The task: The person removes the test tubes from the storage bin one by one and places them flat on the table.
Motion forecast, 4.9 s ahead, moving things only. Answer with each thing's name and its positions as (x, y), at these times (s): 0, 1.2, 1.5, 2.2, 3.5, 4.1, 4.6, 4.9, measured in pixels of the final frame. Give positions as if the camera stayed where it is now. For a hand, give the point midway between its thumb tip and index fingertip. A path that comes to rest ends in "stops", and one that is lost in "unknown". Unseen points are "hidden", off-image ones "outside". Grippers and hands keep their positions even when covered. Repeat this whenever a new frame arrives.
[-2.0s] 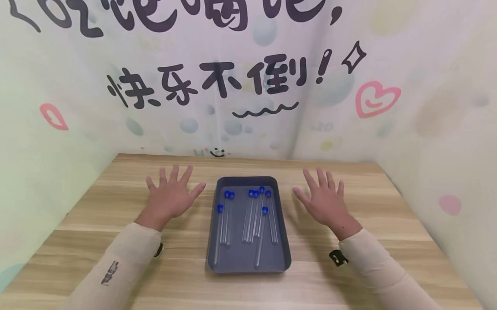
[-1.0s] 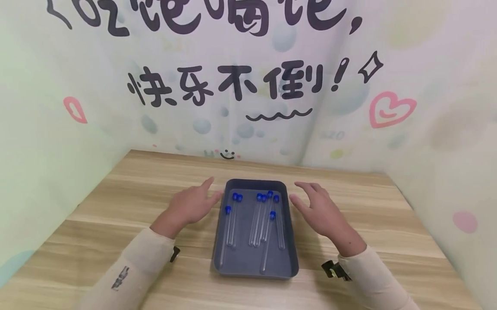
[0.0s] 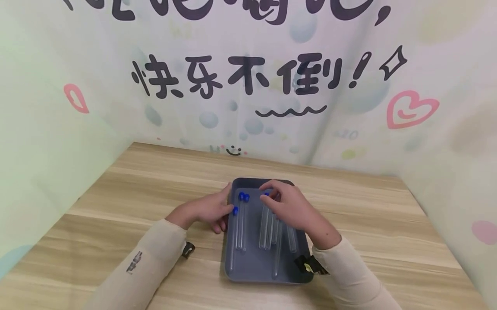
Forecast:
clear test tube with blue cap: (245, 223) (245, 223) (245, 223) (245, 223) (245, 223) (250, 232) stops
right hand: (258, 195) (251, 201) (252, 200) (251, 200) (250, 203) (249, 205) (248, 208) (247, 209)

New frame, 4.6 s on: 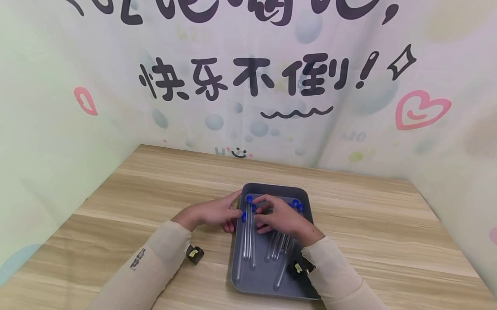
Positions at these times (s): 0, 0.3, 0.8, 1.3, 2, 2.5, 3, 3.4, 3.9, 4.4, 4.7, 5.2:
clear test tube with blue cap: (254, 235) (253, 236) (249, 237) (248, 239) (247, 242) (247, 246) (247, 247) (248, 248) (249, 250) (249, 249) (249, 249) (253, 243)
right hand: (252, 210) (251, 211) (251, 211) (250, 212) (249, 214) (249, 217) (250, 218) (251, 218) (252, 219) (251, 221) (250, 221) (252, 214)

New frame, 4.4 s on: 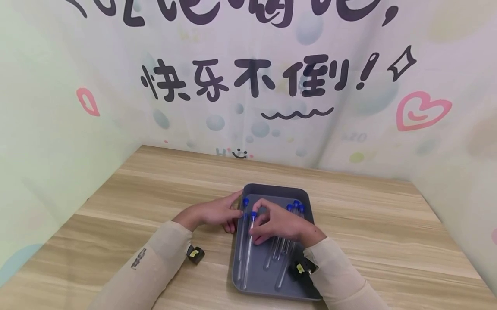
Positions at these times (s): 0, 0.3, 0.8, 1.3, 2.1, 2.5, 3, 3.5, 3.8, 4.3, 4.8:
clear test tube with blue cap: (249, 250) (249, 249) (253, 243) (258, 230) (262, 211) (265, 210) (280, 211) (303, 214) (316, 220) (327, 223) (323, 228)
right hand: (251, 221) (251, 221) (253, 215) (257, 202) (267, 187) (270, 184) (282, 182) (301, 185) (310, 190) (322, 196) (319, 206)

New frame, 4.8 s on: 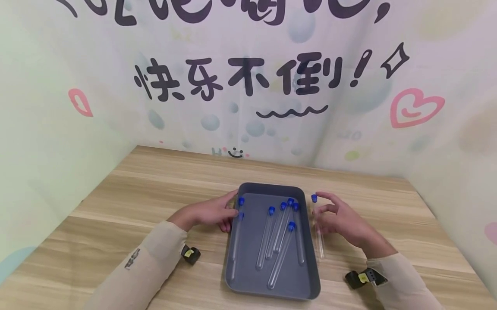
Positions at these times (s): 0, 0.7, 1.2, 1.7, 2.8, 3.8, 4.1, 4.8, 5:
clear test tube with blue cap: (318, 226) (319, 231) (311, 233) stops
right hand: (315, 204) (314, 211) (312, 216) (311, 217) (307, 201) (255, 191) (246, 198) (242, 206) (241, 208)

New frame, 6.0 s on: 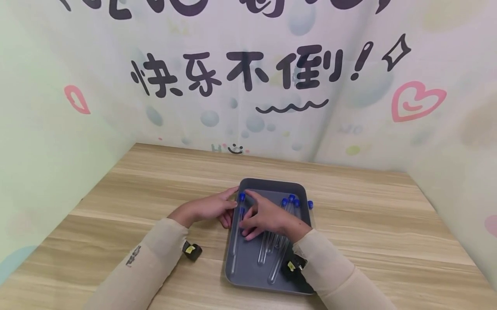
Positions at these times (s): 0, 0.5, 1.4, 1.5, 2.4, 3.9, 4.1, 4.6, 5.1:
clear test tube with blue cap: (238, 226) (237, 235) (241, 234) (242, 232) (248, 214) (266, 202) (277, 200) (299, 204) (310, 211)
right hand: (241, 206) (240, 213) (244, 208) (245, 207) (251, 190) (265, 178) (275, 176) (296, 179) (307, 187)

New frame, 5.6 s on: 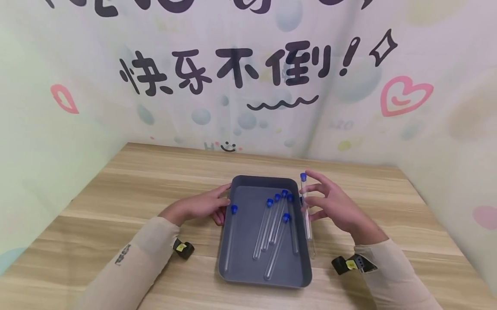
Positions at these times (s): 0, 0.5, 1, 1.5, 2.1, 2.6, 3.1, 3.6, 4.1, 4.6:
clear test tube with blue cap: (307, 207) (311, 209) (313, 212) (315, 216) (316, 221) (315, 224) (316, 225) (315, 226) (319, 227) (319, 227)
right hand: (304, 185) (308, 188) (310, 191) (310, 194) (310, 198) (308, 201) (308, 203) (308, 204) (311, 192) (302, 191)

